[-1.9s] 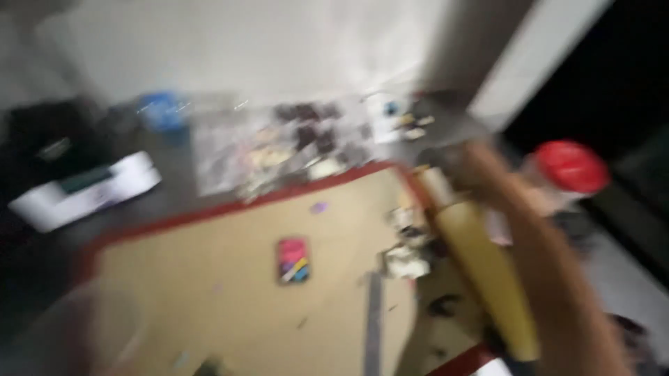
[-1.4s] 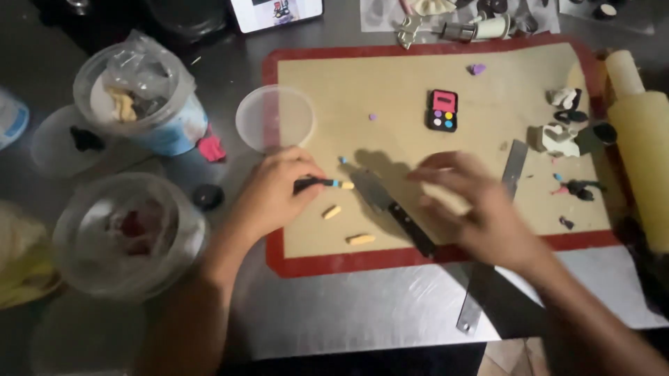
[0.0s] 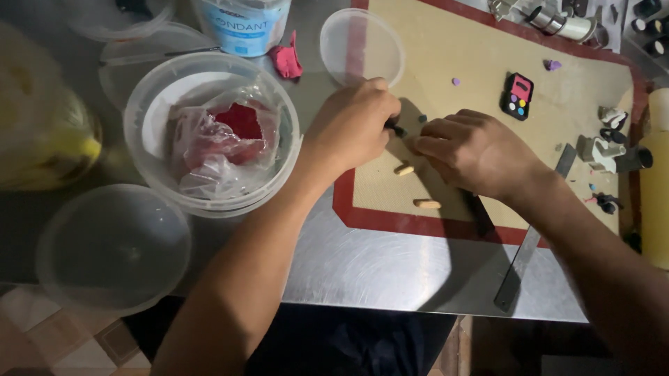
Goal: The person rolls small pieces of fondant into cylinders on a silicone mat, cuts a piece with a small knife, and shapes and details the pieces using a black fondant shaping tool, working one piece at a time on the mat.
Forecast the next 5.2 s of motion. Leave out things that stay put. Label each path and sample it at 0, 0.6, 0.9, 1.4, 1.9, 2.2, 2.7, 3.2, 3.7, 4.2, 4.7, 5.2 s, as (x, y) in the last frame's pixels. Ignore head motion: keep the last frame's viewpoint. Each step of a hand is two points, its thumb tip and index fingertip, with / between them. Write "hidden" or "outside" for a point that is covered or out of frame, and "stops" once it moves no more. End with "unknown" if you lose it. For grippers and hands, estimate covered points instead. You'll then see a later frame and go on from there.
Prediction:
black fondant stick with blue tip: (392, 125) (393, 128) (393, 129) (393, 129) (396, 133) (399, 140) (399, 143) (399, 144) (398, 144) (403, 147) hidden hidden
left hand: (387, 130)/(389, 122) (388, 131)/(389, 123) (385, 131)/(387, 125) (389, 132)/(390, 127) (395, 138)/(394, 131) (400, 145)/(402, 137) (404, 150)/(404, 139) (403, 150)/(404, 140) (405, 150)/(408, 141) (405, 153)/(411, 143) (404, 153)/(409, 149) (402, 151)/(405, 146)
right hand: (426, 162)/(416, 143) (424, 155)/(418, 143) (425, 156)/(417, 142) (475, 203)/(451, 183) (475, 326)/(455, 292) (445, 170)/(450, 151) (425, 162)/(431, 151) (418, 161)/(425, 151) (416, 161)/(422, 149) (414, 160)/(421, 147) stops

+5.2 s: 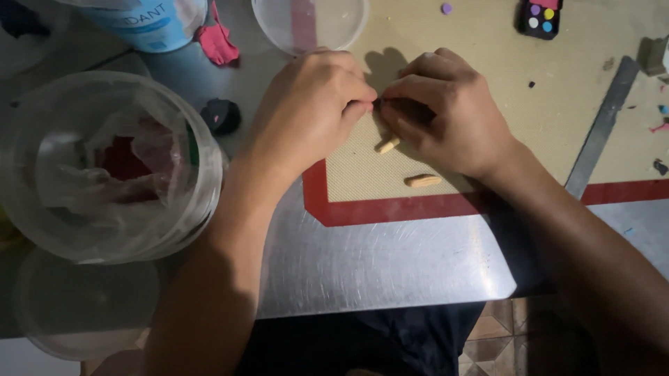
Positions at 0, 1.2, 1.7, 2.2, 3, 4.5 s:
black fondant stick with blue tip: hidden (379, 105) (377, 97) (375, 89) (378, 109) (363, 105)
left hand: (370, 106)/(374, 98) (375, 109)/(376, 98) (381, 113)/(396, 103) (376, 109)/(405, 99) (381, 113)/(392, 97) (368, 111)/(373, 101)
right hand: (386, 115)/(389, 98) (397, 118)/(402, 101) (442, 96)/(441, 86) (429, 105)/(432, 95) (411, 134)/(402, 115) (427, 131)/(405, 110)

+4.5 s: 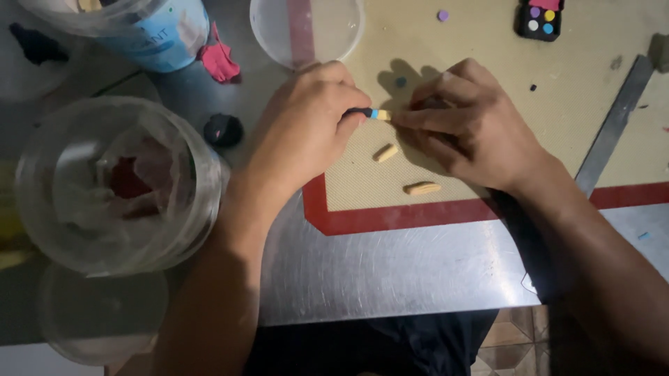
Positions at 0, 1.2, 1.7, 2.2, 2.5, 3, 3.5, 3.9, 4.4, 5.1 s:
black fondant stick with blue tip: (360, 112) (362, 109) (364, 124) (372, 99) (374, 88) hidden hidden hidden hidden hidden
small tan fondant piece: (384, 115) (388, 112) (386, 124) (382, 97) (381, 85) (395, 112) (396, 107) (394, 104) hidden hidden
left hand: (364, 117)/(369, 107) (369, 117)/(374, 104) (366, 132)/(371, 109) (367, 113)/(368, 77) (367, 100)/(370, 67) (367, 98)/(374, 67) (369, 95)/(375, 67) (371, 94)/(376, 67) (377, 96)/(379, 70) (378, 107)/(380, 75)
right hand: (425, 135)/(402, 115) (414, 143)/(392, 119) (452, 139)/(436, 121) (413, 170)/(416, 139) (409, 182)/(419, 163) (397, 182)/(412, 155) (397, 175)/(413, 138) (400, 169)/(416, 129) (412, 157)/(421, 119) (397, 178)/(414, 139)

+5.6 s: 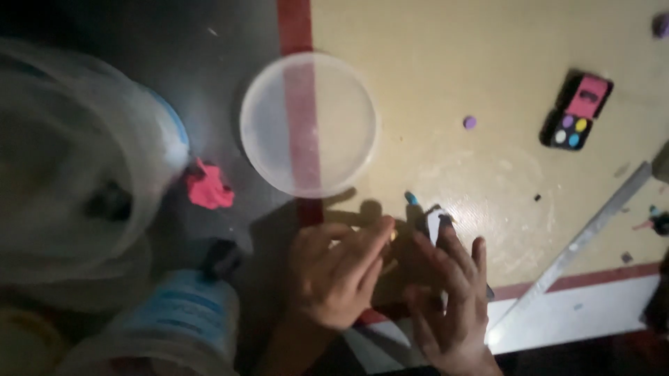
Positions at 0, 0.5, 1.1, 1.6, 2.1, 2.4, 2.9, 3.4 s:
black fondant stick with blue tip: hidden (386, 239) (383, 237) (387, 237) (388, 237) (388, 238) (387, 239) (359, 252)
left hand: (381, 246)/(389, 216) (381, 246)/(379, 220) (379, 243)/(377, 219) (376, 244)/(379, 221) (376, 244)/(382, 222) (376, 241)/(382, 220) (365, 250)/(379, 223) (343, 275)/(335, 257)
right hand: (412, 287)/(436, 248) (413, 280)/(444, 241) (407, 281)/(452, 228) (404, 281)/(439, 232) (406, 283)/(433, 234) (406, 287)/(437, 244) (398, 291)/(416, 242) (440, 285)/(448, 280)

